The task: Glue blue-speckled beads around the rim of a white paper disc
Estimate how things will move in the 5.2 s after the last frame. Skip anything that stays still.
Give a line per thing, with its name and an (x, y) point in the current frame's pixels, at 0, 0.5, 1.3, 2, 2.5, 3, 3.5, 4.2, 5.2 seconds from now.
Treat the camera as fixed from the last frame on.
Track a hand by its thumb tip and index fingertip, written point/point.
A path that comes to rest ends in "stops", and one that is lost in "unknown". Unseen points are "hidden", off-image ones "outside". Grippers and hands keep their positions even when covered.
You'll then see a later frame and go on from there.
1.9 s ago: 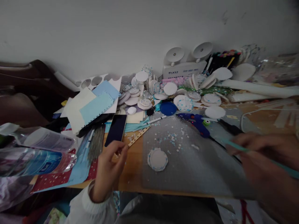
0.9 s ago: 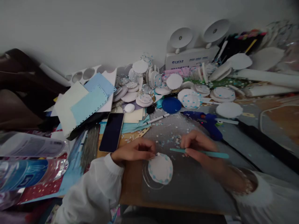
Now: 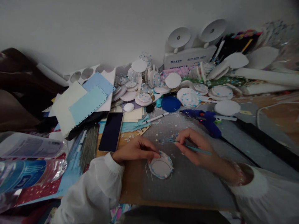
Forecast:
teal tweezers: (189, 147) (188, 150) (187, 153) (187, 153) (186, 147) (161, 152) (141, 156) (144, 159) (146, 160)
blue hot glue gun: (205, 118) (205, 118) (205, 118) (205, 118) (205, 118) (205, 118) (205, 118) (210, 116) (194, 130)
left hand: (161, 158)/(161, 160) (160, 152)/(161, 152) (160, 149)/(161, 149) (161, 150)/(162, 150) (157, 141)/(158, 149) (150, 137)/(144, 149) (150, 137)/(147, 149) (154, 142)/(150, 154) (156, 143)/(153, 156)
right hand: (177, 143)/(182, 145) (175, 146)/(179, 149) (177, 153)/(185, 154) (177, 152)/(186, 153) (177, 144)/(184, 151) (151, 157)/(149, 158) unknown

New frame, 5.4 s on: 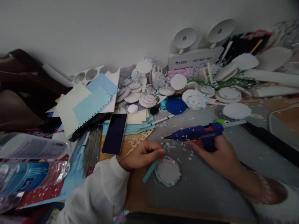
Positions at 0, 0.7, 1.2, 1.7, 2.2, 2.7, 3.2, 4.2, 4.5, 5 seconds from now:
teal tweezers: (153, 166) (151, 163) (149, 160) (149, 161) (151, 165) (152, 167) (152, 168) (156, 167) (183, 179) (219, 207)
blue hot glue gun: (200, 133) (212, 125) (213, 123) (181, 116) (205, 132) (203, 135) (203, 136) (221, 124) stops
left hand: (167, 151)/(159, 164) (156, 138)/(149, 150) (160, 142)/(153, 155) (161, 142)/(154, 156) (164, 147)/(158, 161) (164, 151)/(158, 164) (164, 152)/(158, 165) (157, 141)/(160, 155) (177, 144)/(183, 161) (192, 159)/(178, 183)
right hand: (192, 141)/(200, 136) (200, 133)/(210, 123) (199, 134)/(210, 125) (179, 133)/(184, 127) (198, 141)/(205, 139) (197, 144)/(203, 140) (197, 144)/(205, 140) (224, 135)/(230, 127) (250, 167)/(257, 167) (203, 179)/(193, 188)

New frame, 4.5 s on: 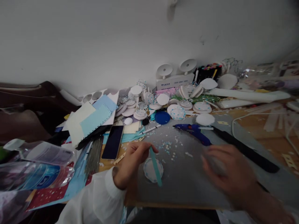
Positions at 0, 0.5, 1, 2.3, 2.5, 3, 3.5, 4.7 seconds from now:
teal tweezers: (155, 165) (174, 178) (176, 142) (168, 151) (168, 151) (168, 148) stops
left hand: (152, 142)/(157, 154) (161, 150)/(153, 168) (150, 150)/(147, 158) (152, 162)/(151, 164) stops
right hand: (201, 156)/(202, 154) (167, 163)/(160, 169) (166, 143)/(170, 147) (162, 154)/(164, 156) (162, 154)/(164, 156) (162, 150)/(164, 153) stops

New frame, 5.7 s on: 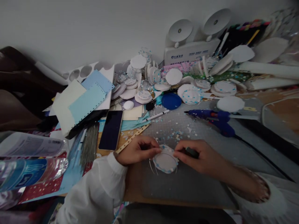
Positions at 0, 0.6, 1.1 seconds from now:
teal tweezers: (189, 152) (186, 158) (185, 159)

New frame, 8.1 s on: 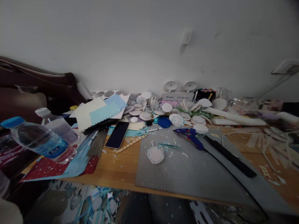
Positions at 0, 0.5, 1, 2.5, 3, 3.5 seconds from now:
teal tweezers: (169, 146) (169, 146) (169, 146) hidden (214, 185) hidden

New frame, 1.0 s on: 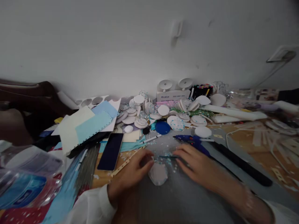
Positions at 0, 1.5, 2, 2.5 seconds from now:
teal tweezers: (172, 157) hidden (235, 210) hidden
left hand: (152, 162)/(154, 158) (204, 215)/(211, 220) (214, 222)/(208, 211) (172, 202)/(164, 166)

